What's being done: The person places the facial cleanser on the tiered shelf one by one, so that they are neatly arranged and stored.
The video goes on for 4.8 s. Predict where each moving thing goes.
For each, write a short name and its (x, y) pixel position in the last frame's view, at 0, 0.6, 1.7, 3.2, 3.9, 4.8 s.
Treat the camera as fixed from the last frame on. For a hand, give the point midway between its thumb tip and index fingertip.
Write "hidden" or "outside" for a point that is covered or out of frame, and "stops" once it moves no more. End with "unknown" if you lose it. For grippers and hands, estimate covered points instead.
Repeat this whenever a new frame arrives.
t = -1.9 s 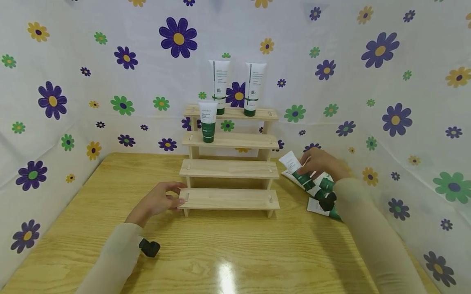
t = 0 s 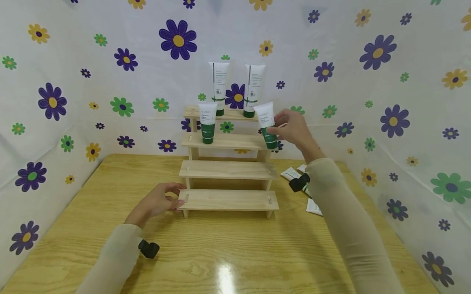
short white and green cleanser tube: (267, 126) (255, 123) (240, 124) stops
right hand: (271, 126) (260, 123) (245, 124) (267, 131) (298, 161) (326, 200)

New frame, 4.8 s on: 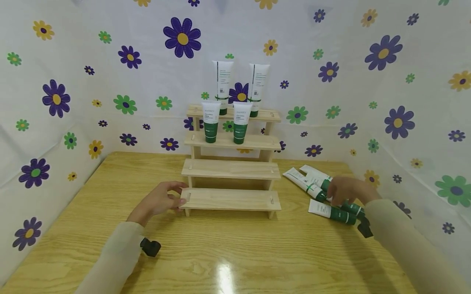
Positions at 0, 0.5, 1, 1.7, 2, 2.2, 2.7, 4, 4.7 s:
short white and green cleanser tube: (331, 212) (330, 212) (331, 212) (324, 188) (314, 177) (310, 170) (305, 153) (272, 125) (270, 126)
right hand: (329, 200) (332, 208) (330, 209) (319, 187) (315, 179) (311, 173) (305, 156) (273, 128) (270, 127)

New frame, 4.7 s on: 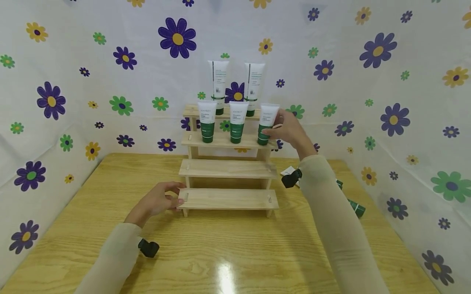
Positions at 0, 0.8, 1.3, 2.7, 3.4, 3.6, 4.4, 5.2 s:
short white and green cleanser tube: (321, 181) (321, 181) (321, 181) (323, 182) (323, 182) (323, 179) (318, 164) (305, 158)
right hand: (267, 126) (276, 131) (293, 146) (324, 179) (323, 182) (323, 180) (319, 164) (307, 159)

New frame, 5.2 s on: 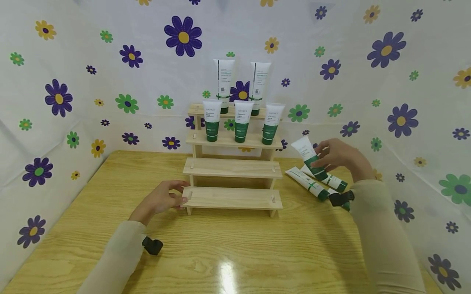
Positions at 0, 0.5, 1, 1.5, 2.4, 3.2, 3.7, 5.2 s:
short white and green cleanser tube: (310, 158) (299, 158) (284, 160) (264, 159) (239, 151) (229, 150) (226, 152) (227, 153)
right hand: (312, 160) (301, 160) (285, 161) (268, 160) (242, 152) (232, 149) (229, 151) (290, 167)

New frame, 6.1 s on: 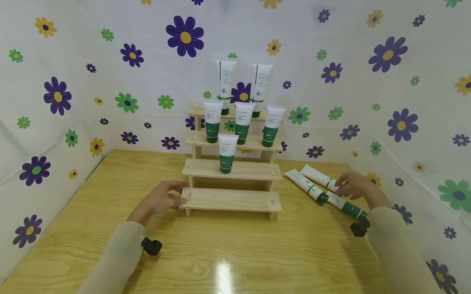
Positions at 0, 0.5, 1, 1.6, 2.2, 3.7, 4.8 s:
short white and green cleanser tube: (347, 207) (346, 206) (346, 206) (343, 186) (313, 167) (278, 162) (263, 155)

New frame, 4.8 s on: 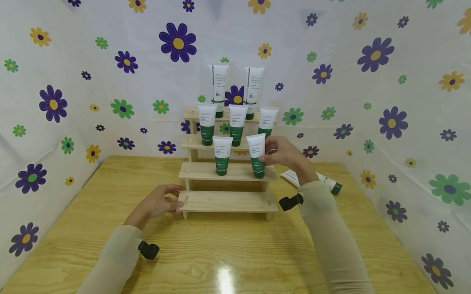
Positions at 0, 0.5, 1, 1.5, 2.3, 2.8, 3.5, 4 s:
tall white cleanser tube with green cap: (291, 177) (291, 177) (291, 177) (291, 177) (291, 177) (291, 177) (291, 177) (300, 185)
right hand: (260, 153) (256, 152) (254, 152) (253, 153) (274, 158) (299, 167) (311, 186) (306, 189)

